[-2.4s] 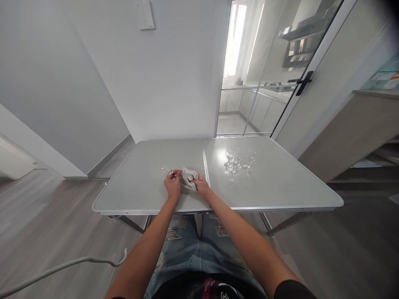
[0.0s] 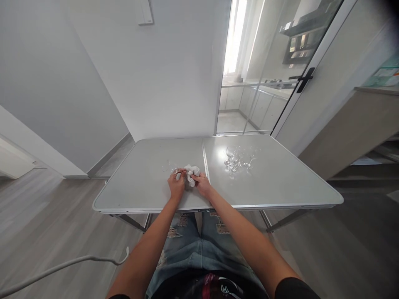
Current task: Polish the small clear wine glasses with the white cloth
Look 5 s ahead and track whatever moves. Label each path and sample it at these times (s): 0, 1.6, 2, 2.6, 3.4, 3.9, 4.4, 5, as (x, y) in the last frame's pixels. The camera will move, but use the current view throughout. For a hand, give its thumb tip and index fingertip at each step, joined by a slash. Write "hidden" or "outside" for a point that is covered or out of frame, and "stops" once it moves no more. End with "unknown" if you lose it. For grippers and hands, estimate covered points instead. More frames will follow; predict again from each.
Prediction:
small clear wine glass: (184, 174) (184, 174) (184, 174) (184, 174) (175, 169) (184, 170) (202, 171) (252, 162)
left hand: (185, 172)/(186, 171) (184, 172)/(186, 171) (183, 172)/(185, 172) (183, 172)/(185, 173) (182, 171)/(183, 172) (191, 174)/(191, 176) (199, 181)/(200, 178) (197, 178)/(196, 184)
right hand: (191, 175)/(190, 173) (194, 180)/(193, 173) (195, 178)/(194, 175) (194, 178)/(192, 173) (196, 179)/(195, 172) (198, 178)/(195, 169) (197, 176)/(196, 174) (249, 165)/(249, 167)

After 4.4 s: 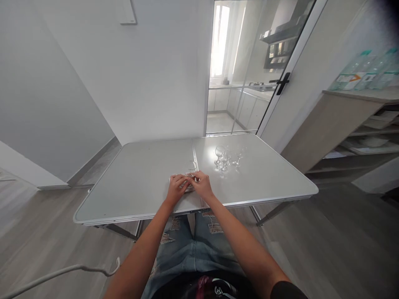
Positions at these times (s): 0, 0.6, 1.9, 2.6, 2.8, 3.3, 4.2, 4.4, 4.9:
small clear wine glass: (192, 174) (239, 162) (236, 161) (234, 164) stops
left hand: (189, 183)/(190, 180) (188, 181)/(186, 187) (188, 181)/(186, 187) (188, 181)/(186, 187) (188, 181)/(186, 188) (188, 182)/(186, 189) (188, 182)/(186, 189) (189, 182)/(186, 189) (197, 178)/(197, 183)
right hand: (187, 179)/(186, 177) (237, 165)/(237, 166) (233, 164)/(233, 165) (217, 174)/(217, 176) (197, 182)/(198, 185) (195, 183)/(196, 185) (196, 182)/(198, 185) (197, 180)/(199, 184) (235, 170)/(236, 173)

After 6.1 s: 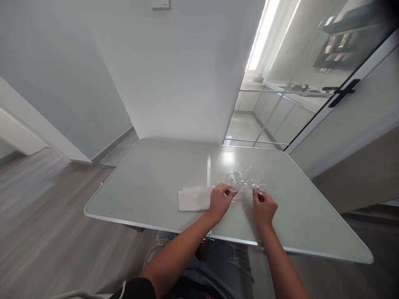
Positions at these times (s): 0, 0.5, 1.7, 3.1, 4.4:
small clear wine glass: (258, 186) (184, 170) (169, 169) stops
small clear wine glass: (232, 184) (161, 171) stops
small clear wine glass: hidden hidden (255, 181) (168, 176) (166, 178)
left hand: (237, 193)/(235, 193) (167, 175)/(167, 174) (209, 174)/(208, 174) (151, 184)/(152, 184) (214, 185)/(213, 188)
right hand: (255, 191)/(254, 192) (179, 173)/(180, 175) (248, 184)/(249, 184) (165, 182)/(164, 184) (254, 184)/(260, 185)

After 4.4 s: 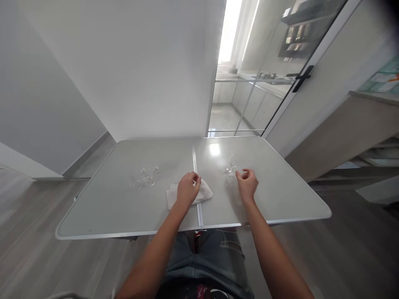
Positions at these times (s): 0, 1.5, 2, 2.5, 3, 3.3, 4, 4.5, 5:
white cloth: (193, 194) (192, 208) (191, 200) (196, 195) (205, 197) (205, 197) (213, 187) (212, 180) (204, 186)
small clear wine glass: (235, 166) (165, 173) (167, 175) (167, 175) (167, 175) (167, 175) (167, 178) (174, 173) (193, 185)
left hand: (199, 179)/(198, 182) (180, 206)/(184, 204) (177, 201)/(180, 198) (183, 193)/(185, 195) (197, 209)/(197, 189) (193, 202)/(192, 196) (171, 185)/(164, 180) (179, 175)/(173, 169) (191, 192)/(190, 180)
right hand: (237, 171)/(243, 171) (161, 178)/(165, 183) (187, 188)/(187, 188) (202, 189)/(197, 192) (211, 186)/(205, 181) (216, 198)/(208, 189) (223, 187)/(221, 179) (218, 179)/(215, 173) (199, 196)/(196, 190)

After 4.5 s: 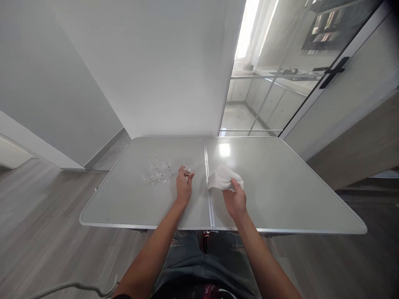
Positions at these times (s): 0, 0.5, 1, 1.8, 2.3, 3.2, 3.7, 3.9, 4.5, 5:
white cloth: (224, 179) (217, 186) (220, 189) (221, 182) (217, 194) (221, 198) (220, 192) (222, 191) (219, 200) (221, 194)
small clear wine glass: (186, 171) (205, 184) (210, 188) (209, 181) (207, 191) (207, 195) (209, 192) (211, 190) (205, 209) (210, 192)
left hand: (192, 173)/(186, 167) (204, 191)/(204, 178) (210, 197)/(208, 181) (206, 188)/(206, 175) (204, 196)/(202, 196) (208, 201)/(207, 191) (207, 202)/(206, 186) (206, 199)/(207, 184) (206, 205)/(203, 214) (213, 204)/(210, 192)
right hand: (234, 179)/(230, 173) (214, 195)/(210, 189) (218, 200)/(212, 192) (219, 189)/(216, 183) (218, 207)/(210, 208) (218, 210)/(211, 187) (218, 201)/(219, 177) (221, 196)/(220, 176) (224, 222)/(207, 204) (223, 204)/(217, 180)

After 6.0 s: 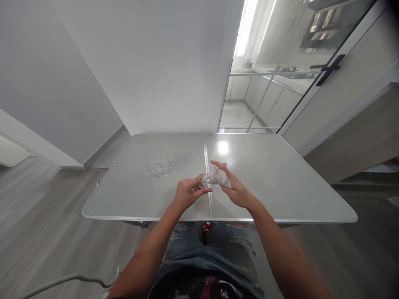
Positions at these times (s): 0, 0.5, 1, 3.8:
white cloth: (220, 179) (223, 182) hidden (207, 172)
left hand: (210, 191)/(205, 176) (207, 196)/(205, 181) (208, 190)/(208, 190) (205, 179)/(202, 189)
right hand: (220, 185)/(212, 163) (230, 191)/(217, 166) unknown

